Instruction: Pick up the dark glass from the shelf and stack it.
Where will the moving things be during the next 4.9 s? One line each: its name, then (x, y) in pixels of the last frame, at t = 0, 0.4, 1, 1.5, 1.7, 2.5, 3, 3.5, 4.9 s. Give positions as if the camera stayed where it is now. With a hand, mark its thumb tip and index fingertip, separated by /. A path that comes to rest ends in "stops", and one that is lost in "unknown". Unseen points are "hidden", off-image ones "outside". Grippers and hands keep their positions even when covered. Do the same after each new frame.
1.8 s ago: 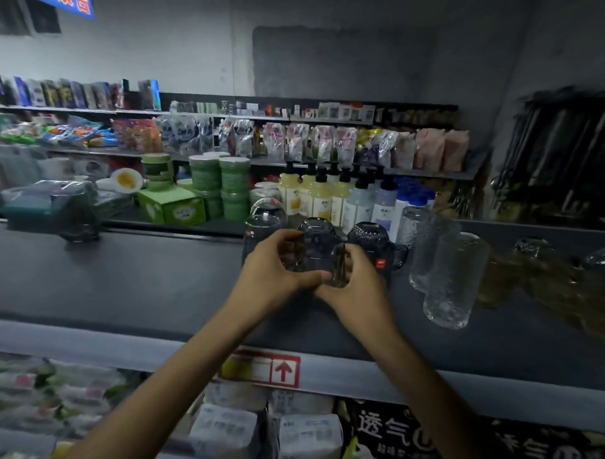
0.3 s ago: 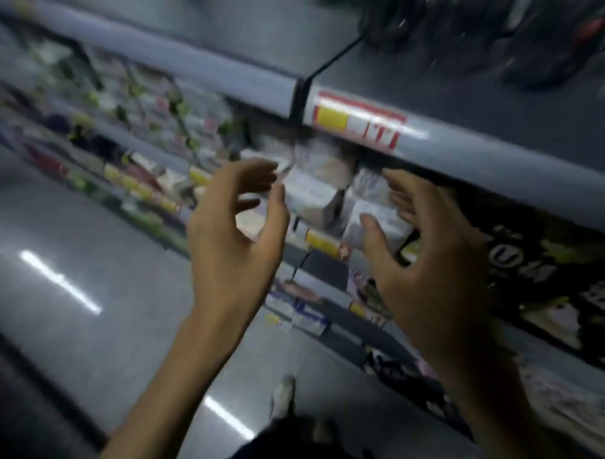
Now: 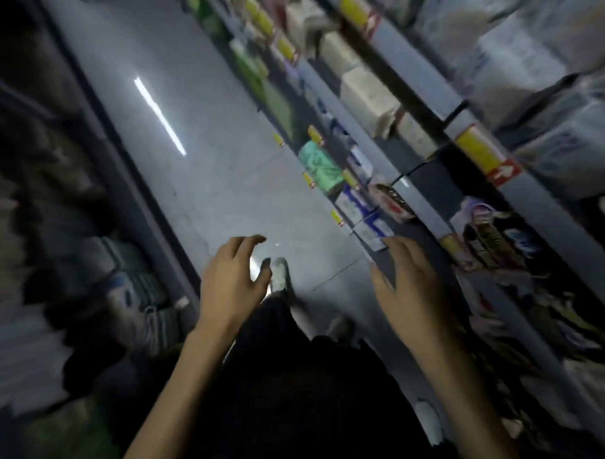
left hand: (268, 261)/(264, 239) (184, 253)/(171, 234) (137, 130)/(129, 119) outside outside outside outside unknown
right hand: (373, 267)/(383, 243) (239, 242)/(259, 209) (178, 121)/(202, 103) outside outside outside outside unknown

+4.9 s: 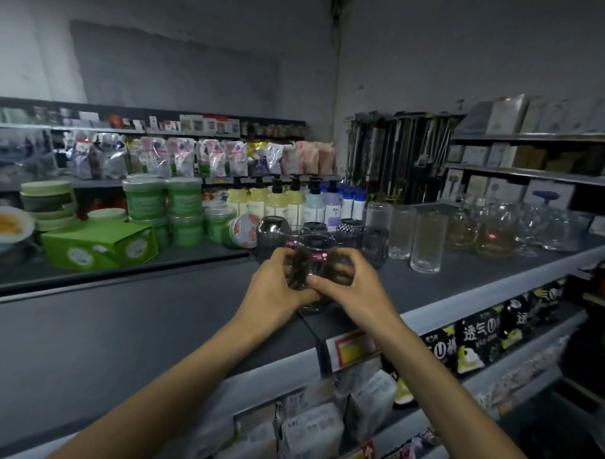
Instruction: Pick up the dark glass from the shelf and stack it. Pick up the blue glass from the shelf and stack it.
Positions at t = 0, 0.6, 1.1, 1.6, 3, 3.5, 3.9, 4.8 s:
dark brownish glass with red sticker: (313, 270) (313, 270) (327, 273) (327, 273) hidden hidden hidden hidden
blue glass tumbler: hidden hidden hidden hidden (580, 221) (589, 219) outside outside
left hand: (318, 297)/(300, 258) (316, 292)/(297, 262) (315, 317)/(298, 290) (427, 324)/(413, 296) (604, 228)/(592, 209) (600, 219)/(587, 210) outside outside
right hand: (310, 281)/(327, 256) (309, 280)/(320, 253) (365, 294)/(366, 266) (464, 314)/(464, 288) (580, 228)/(580, 214) (591, 226)/(598, 217) outside (544, 223)/(551, 212)

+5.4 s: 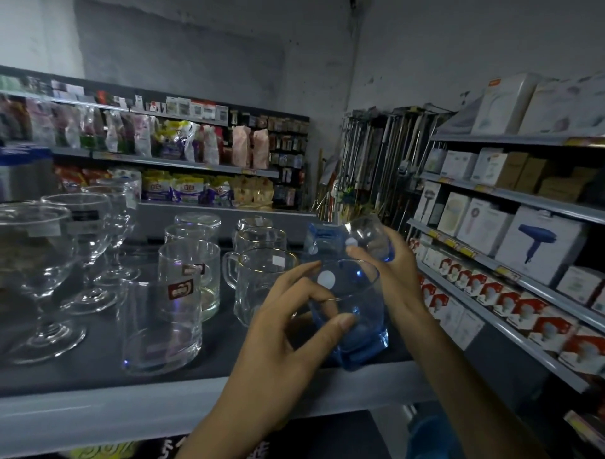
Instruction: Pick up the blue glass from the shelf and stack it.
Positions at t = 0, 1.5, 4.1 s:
blue glass tumbler: (351, 312) (347, 313) (419, 249)
blue glass tumbler: (369, 240) (339, 252) (370, 251)
left hand: (355, 317)/(339, 321) (347, 317)/(331, 316) (373, 243)/(365, 228)
right hand: (349, 245)/(367, 225) (320, 263)/(348, 226) (417, 263)/(427, 246)

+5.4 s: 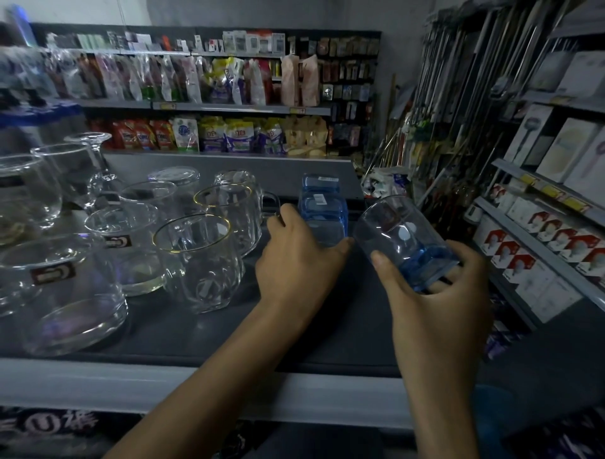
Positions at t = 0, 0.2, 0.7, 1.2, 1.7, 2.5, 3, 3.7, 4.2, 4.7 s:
blue glass tumbler: (405, 244) (407, 246) (420, 242) (358, 263) (323, 277) (323, 267) stops
blue glass tumbler: (324, 220) (324, 220) (320, 218) (314, 212) (314, 212) (314, 212) (314, 212) (314, 212) (314, 212) (319, 210)
left hand: (354, 239)/(302, 220) (355, 238)/(300, 222) (351, 243)/(301, 227) (352, 317)/(333, 229) (334, 316)/(308, 249) (323, 295)/(299, 241) (319, 290)/(298, 239) (316, 289)/(296, 238) (334, 296)/(324, 218) (327, 289)/(322, 223)
right hand: (374, 254)/(436, 236) (378, 253)/(450, 233) (386, 253)/(464, 226) (346, 283)/(398, 226) (322, 292)/(356, 230) (332, 279)/(347, 227) (334, 282)/(348, 226) (332, 282)/(348, 226) (355, 228)/(340, 207) (345, 209)/(331, 194)

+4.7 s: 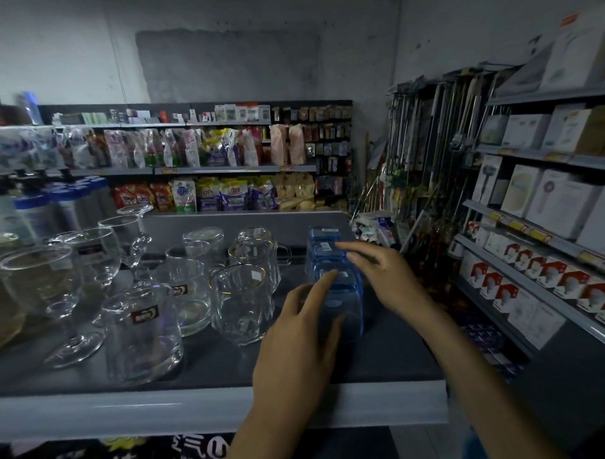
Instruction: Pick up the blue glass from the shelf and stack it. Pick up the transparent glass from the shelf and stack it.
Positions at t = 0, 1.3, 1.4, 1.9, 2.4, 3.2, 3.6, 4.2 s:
left hand: (344, 315)/(336, 264) (346, 318)/(341, 267) (345, 319)/(334, 262) (343, 317)/(319, 280) (344, 319)/(317, 281) (340, 316)/(316, 279) (335, 319)/(314, 281) (325, 325)/(312, 281)
right hand: (348, 253)/(335, 242) (347, 276)/(339, 260) (351, 277)/(343, 258) (349, 311)/(353, 270) (351, 314)/(356, 272) (351, 316)/(354, 276) (352, 317)/(355, 277) (363, 294)/(361, 264)

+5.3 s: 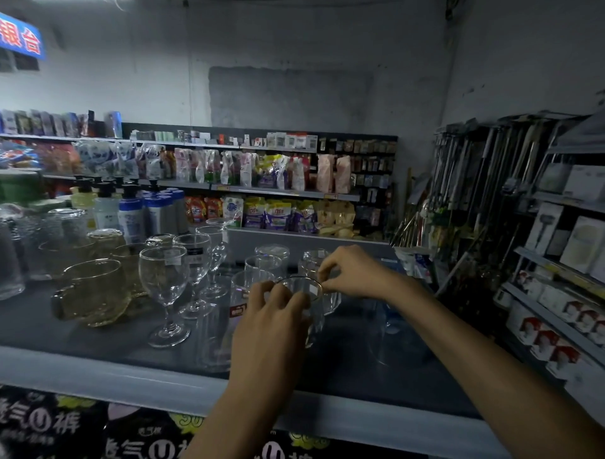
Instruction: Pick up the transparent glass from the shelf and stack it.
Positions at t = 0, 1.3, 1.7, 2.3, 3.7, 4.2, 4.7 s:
clear gold-rimmed glass mug: (301, 305) (325, 313) (323, 311) (339, 279) (329, 304) (331, 304) (322, 301)
clear gold-rimmed glass mug: (321, 282) (439, 240) (468, 250) (465, 266) (451, 267) (458, 262) (451, 264)
left hand: (305, 336)/(303, 311) (352, 333)/(297, 276) (352, 331)/(303, 302) (364, 309)/(329, 253) (335, 312)/(355, 283) (356, 289)/(330, 280) (331, 294)/(334, 265)
right hand: (318, 286)/(316, 281) (468, 228)/(438, 221) (503, 236)/(476, 227) (490, 253)/(483, 241) (476, 251)/(454, 248) (470, 256)/(460, 248) (458, 256)/(455, 248)

